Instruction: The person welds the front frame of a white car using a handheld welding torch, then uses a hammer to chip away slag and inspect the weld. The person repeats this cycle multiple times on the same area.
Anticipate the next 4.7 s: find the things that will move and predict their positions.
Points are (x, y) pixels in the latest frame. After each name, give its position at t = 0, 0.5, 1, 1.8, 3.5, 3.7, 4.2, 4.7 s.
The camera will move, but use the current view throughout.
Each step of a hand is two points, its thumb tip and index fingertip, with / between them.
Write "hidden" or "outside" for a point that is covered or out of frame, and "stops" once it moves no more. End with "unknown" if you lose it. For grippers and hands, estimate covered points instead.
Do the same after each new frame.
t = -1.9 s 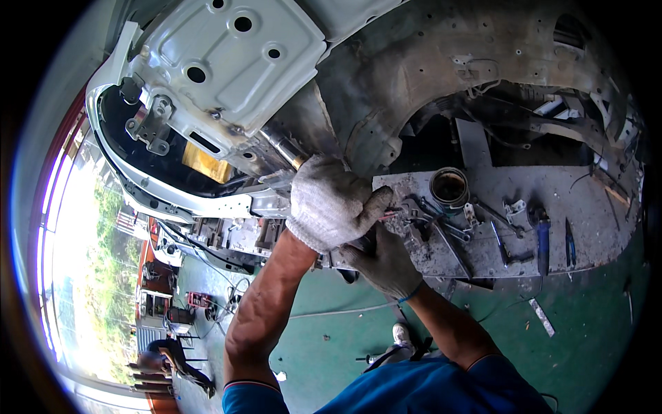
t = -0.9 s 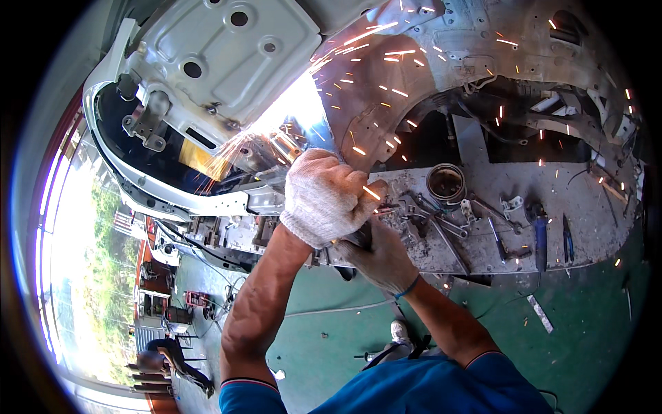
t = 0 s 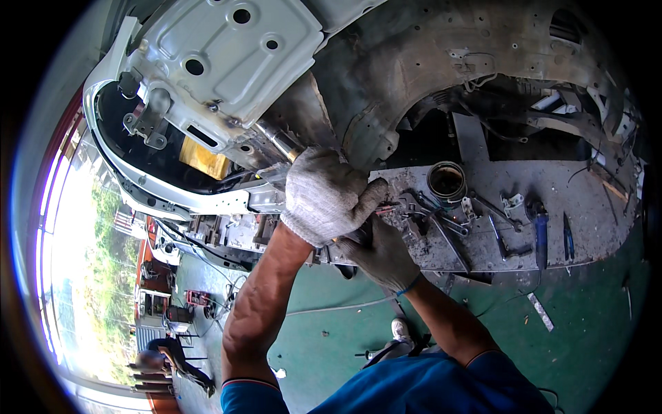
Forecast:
welding torch with red and black handle: (325, 189) (325, 190) (354, 244) (346, 365) (346, 341) (358, 336) stops
metal-handled chipping hammer: (446, 237) (446, 237) (446, 237) (436, 226) (302, 168) (336, 199) (401, 298) (339, 163)
left hand: (378, 186)/(354, 190) (378, 185)/(354, 188) (395, 250)/(379, 252) (335, 360)/(330, 368) (324, 340)/(324, 344) (332, 337)/(330, 341) (340, 333)/(341, 338) (339, 333)/(339, 338)
right hand: (340, 242)/(351, 223) (340, 242)/(349, 220) (370, 283)/(377, 264) (446, 258)/(455, 239) (292, 194)/(297, 203) (326, 231)/(333, 235) (399, 314)/(410, 309) (314, 203)/(338, 186)

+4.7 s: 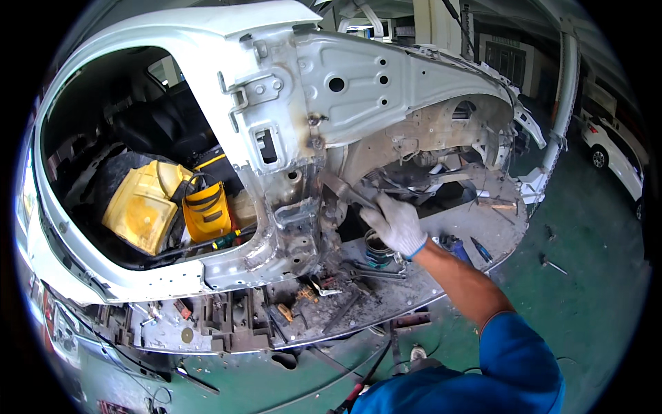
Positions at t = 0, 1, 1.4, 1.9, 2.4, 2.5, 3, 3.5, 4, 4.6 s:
welding torch with red and black handle: (350, 398) hidden hidden hidden hidden hidden hidden hidden (358, 401) (370, 390)
metal-handled chipping hammer: (357, 199) (400, 313) (412, 299) (431, 274) (398, 139) (377, 120) (400, 91) (373, 134) (402, 266) (410, 305)
left hand: (330, 405)/(328, 412) (349, 386)/(341, 392) (354, 388)/(348, 392) (352, 378)/(347, 385) (353, 394)/(351, 401) (349, 395)/(348, 402) (343, 395)/(343, 401) (346, 399)/(344, 401) (347, 408)/(346, 409) (361, 392)/(357, 404)
right hand: (361, 217)/(371, 207) (400, 320)/(404, 312) (443, 349)/(449, 346) (438, 299)/(438, 287) (393, 161)/(399, 156) (382, 146)/(390, 142) (380, 116)/(390, 118) (366, 150)/(382, 147) (396, 285)/(399, 276) (415, 319)/(417, 315)

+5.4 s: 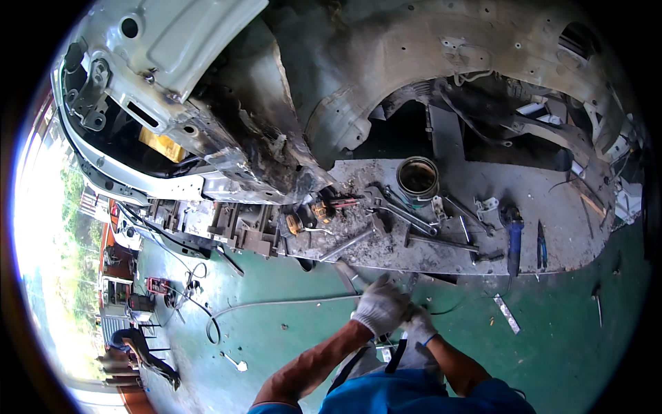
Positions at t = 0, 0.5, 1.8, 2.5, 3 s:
welding torch with red and black handle: (381, 305) (490, 222) (462, 212) (467, 210) (467, 210)
left hand: (405, 309)/(394, 307) (341, 359)/(333, 359) (333, 401)/(334, 403) (345, 399)/(348, 402) (328, 379)/(332, 379)
right hand: (393, 317)/(394, 312) (476, 238)/(480, 240) (461, 223)/(467, 218) (467, 289)/(473, 286) (410, 298)/(415, 298)

